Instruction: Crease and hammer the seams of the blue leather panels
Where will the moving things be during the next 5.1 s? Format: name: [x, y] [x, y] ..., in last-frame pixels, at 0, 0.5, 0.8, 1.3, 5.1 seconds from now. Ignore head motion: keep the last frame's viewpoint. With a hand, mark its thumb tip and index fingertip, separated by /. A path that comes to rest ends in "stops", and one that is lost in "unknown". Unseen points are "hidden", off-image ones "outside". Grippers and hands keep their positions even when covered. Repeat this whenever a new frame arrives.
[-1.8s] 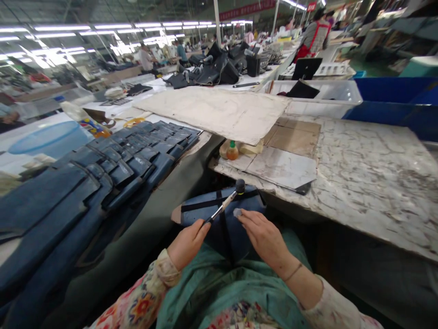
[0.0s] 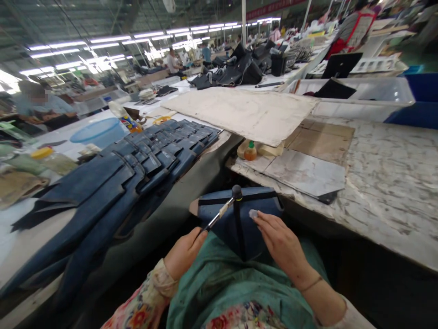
small metal hammer with black grip: [220, 213] [172, 217] [188, 184] [259, 125] [242, 128]
blue leather panel with black seam tape: [238, 219] [236, 217] [237, 216] [246, 210] [87, 224]
left hand: [206, 233]/[205, 243] [168, 248]/[170, 245] [192, 215]/[193, 211] [251, 150]/[249, 146] unknown
right hand: [263, 226]/[252, 217] [263, 224]/[252, 215] [262, 224]/[253, 211] [272, 220]/[261, 203] [127, 197]/[130, 198]

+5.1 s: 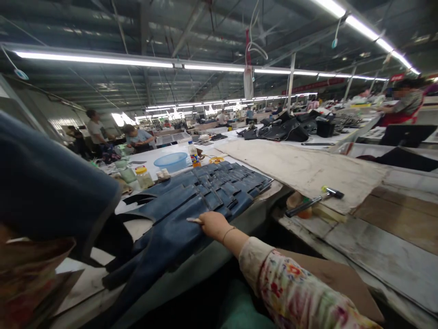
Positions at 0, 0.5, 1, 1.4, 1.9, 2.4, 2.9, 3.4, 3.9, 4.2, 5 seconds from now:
blue leather panel with black seam tape: [171, 239] [172, 236] [174, 233] stops
blue leather panel with black seam tape: hidden [203, 212] [266, 188] [265, 206] [290, 234] [319, 273] [313, 292] [315, 295] [307, 303] [311, 303] [303, 292]

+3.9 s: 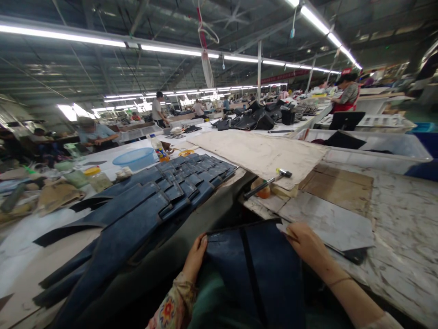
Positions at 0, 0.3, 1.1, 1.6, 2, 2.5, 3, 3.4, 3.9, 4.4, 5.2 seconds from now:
blue leather panel with black seam tape: [252, 270] [255, 268] [250, 261] [253, 262] [253, 255] [250, 248] [250, 247] [251, 244] [250, 245] stops
left hand: [207, 236]/[207, 234] [210, 237]/[210, 233] [204, 232]/[207, 229] [226, 233]/[228, 233] [224, 243]/[226, 245] [261, 254]/[268, 243] [278, 262]/[285, 250] [288, 254]/[295, 248] [299, 262]/[294, 249] [282, 259]/[284, 247] [245, 257]/[249, 244]
right hand: [285, 234]/[292, 242] [298, 254]/[306, 263] [299, 268]/[298, 263] [299, 263]/[299, 262] [295, 252]/[296, 254] [304, 277]/[295, 262] [305, 278]/[296, 260] [300, 245]/[296, 239] [304, 233]/[299, 220] [300, 258]/[291, 246] [261, 255]/[253, 245]

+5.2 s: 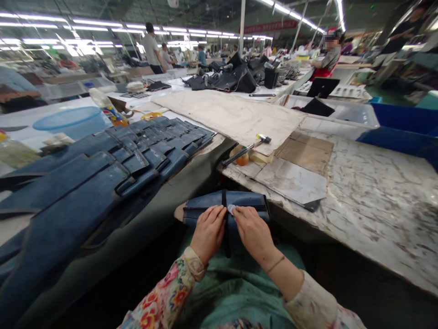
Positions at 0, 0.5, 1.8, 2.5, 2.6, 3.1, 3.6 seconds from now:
left hand: [222, 222]/[227, 210] [219, 232]/[226, 217] [223, 221]/[226, 217] [210, 223]/[215, 213] [209, 224]/[214, 213] [192, 224]/[197, 214] [183, 223]/[185, 218]
right hand: [238, 218]/[231, 210] [240, 220]/[233, 213] [233, 211]/[227, 210] [228, 214]/[218, 210] [225, 216]/[215, 212] [206, 218]/[197, 214] [192, 219]/[184, 216]

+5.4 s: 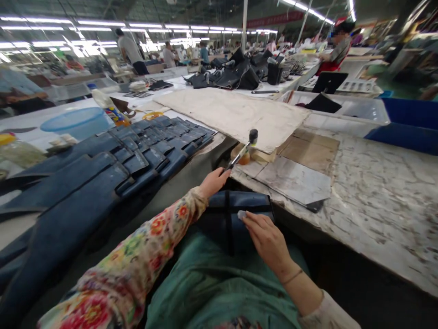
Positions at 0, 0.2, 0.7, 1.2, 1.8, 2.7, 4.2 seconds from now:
small metal hammer with black grip: [240, 155] [215, 194] [212, 225] [218, 212] [232, 216] [228, 220] [228, 204]
left hand: [228, 171]/[226, 180] [201, 215]/[199, 224] [192, 250]/[191, 259] [199, 242]/[202, 247] [211, 239]/[210, 248] [207, 240]/[206, 248] [210, 227]/[209, 234]
right hand: [251, 226]/[240, 218] [249, 229]/[240, 220] [250, 232]/[241, 224] stops

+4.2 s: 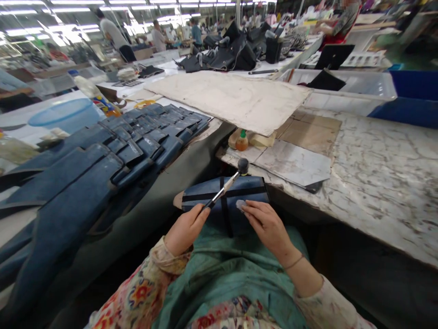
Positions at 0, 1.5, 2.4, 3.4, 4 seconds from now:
small metal hammer with black grip: [225, 187] [218, 199] [215, 198] [201, 211] [182, 206]
left hand: [209, 211]/[208, 217] [208, 223]/[208, 226] [204, 224]/[206, 228] [182, 246]/[187, 248] [170, 237]/[174, 233]
right hand: [249, 215]/[242, 208] [266, 204]/[275, 209] [267, 203]/[269, 202] [259, 214]/[254, 198] [259, 213]/[254, 197]

